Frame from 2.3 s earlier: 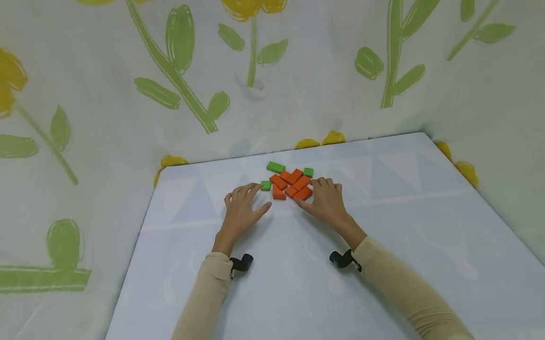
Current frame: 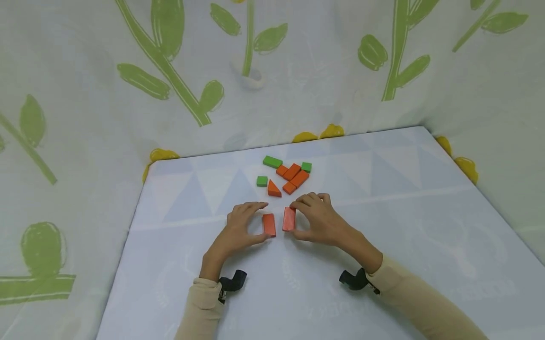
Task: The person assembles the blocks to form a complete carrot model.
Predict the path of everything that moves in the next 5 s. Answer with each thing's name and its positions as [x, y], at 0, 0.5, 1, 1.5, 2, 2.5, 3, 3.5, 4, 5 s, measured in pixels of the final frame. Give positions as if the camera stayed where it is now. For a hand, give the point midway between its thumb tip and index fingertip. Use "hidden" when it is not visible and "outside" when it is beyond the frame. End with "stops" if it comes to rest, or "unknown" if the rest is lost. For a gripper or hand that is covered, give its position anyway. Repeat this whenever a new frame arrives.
orange rectangular block: [290, 219] [279, 223] stops
orange rectangular block: [300, 178] [300, 178] [300, 178] [300, 178] [299, 179] [300, 179] [302, 182] [298, 201] [290, 223] [290, 223]
right hand: [291, 221] [280, 225] [279, 226] [286, 208] [299, 181] [301, 181] [303, 184] [298, 203] [291, 226] [289, 226]

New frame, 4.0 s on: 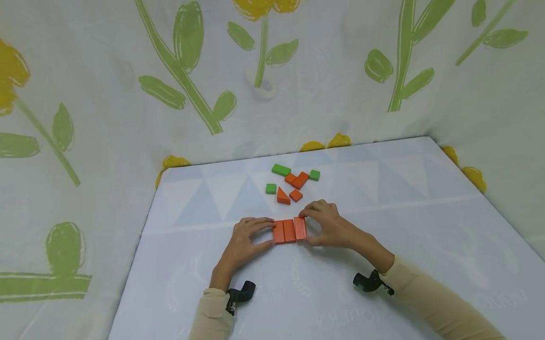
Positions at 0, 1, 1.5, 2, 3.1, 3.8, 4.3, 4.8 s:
orange square block: [295, 195] [295, 195] [295, 195] [296, 194] [301, 203] [289, 239] [286, 247] [286, 247]
right hand: [300, 231] [299, 231] [302, 210] [298, 196] [301, 206] [288, 244] [286, 250] [286, 251]

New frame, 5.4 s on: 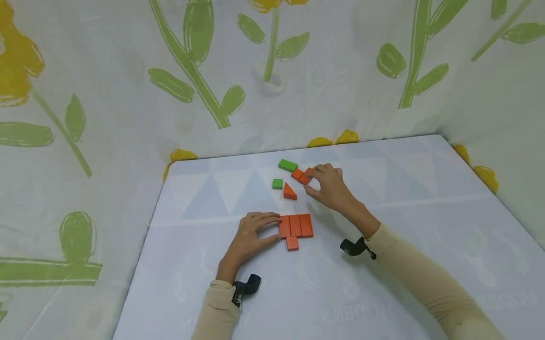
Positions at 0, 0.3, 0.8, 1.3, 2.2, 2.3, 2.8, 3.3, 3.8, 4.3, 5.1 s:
orange square block: [297, 174] [297, 174] [298, 173] [301, 169] [305, 227] [306, 230] [304, 241] stops
right hand: [303, 185] [299, 174] [295, 175] [299, 170] [305, 229] [305, 233] [304, 242] [303, 243] [306, 239] [312, 188] [309, 175]

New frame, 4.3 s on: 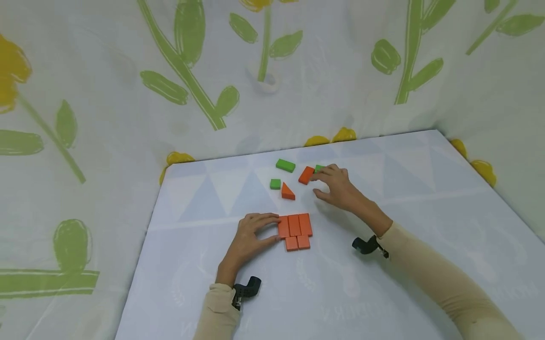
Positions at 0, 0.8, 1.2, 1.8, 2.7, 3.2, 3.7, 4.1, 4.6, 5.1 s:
orange rectangular block: [307, 175] [302, 176] [305, 175] [317, 190] [305, 241] [300, 253] stops
right hand: [310, 187] [307, 174] [310, 176] [323, 193] [313, 242] [307, 255] [307, 255] [307, 248] [292, 192] [285, 190]

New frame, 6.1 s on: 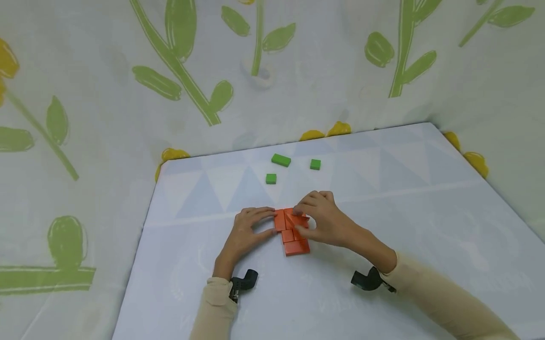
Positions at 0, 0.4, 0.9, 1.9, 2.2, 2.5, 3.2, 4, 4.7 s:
orange triangular block: [296, 221] [295, 246] [298, 255] stops
green rectangular block: [281, 160] [281, 160] [281, 160] [281, 160] [281, 160] [281, 160] [279, 160] [287, 174] [286, 203]
right hand: [293, 223] [293, 250] [295, 260] [298, 233] [299, 198] [294, 173] [285, 162] [292, 176] [290, 203]

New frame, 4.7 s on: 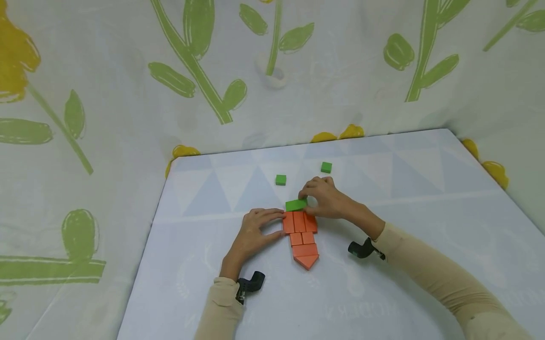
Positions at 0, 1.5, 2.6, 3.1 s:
green square block: [281, 179] [281, 179] [282, 198] [282, 198]
right hand: [301, 205] [280, 180] [284, 198] [321, 169]

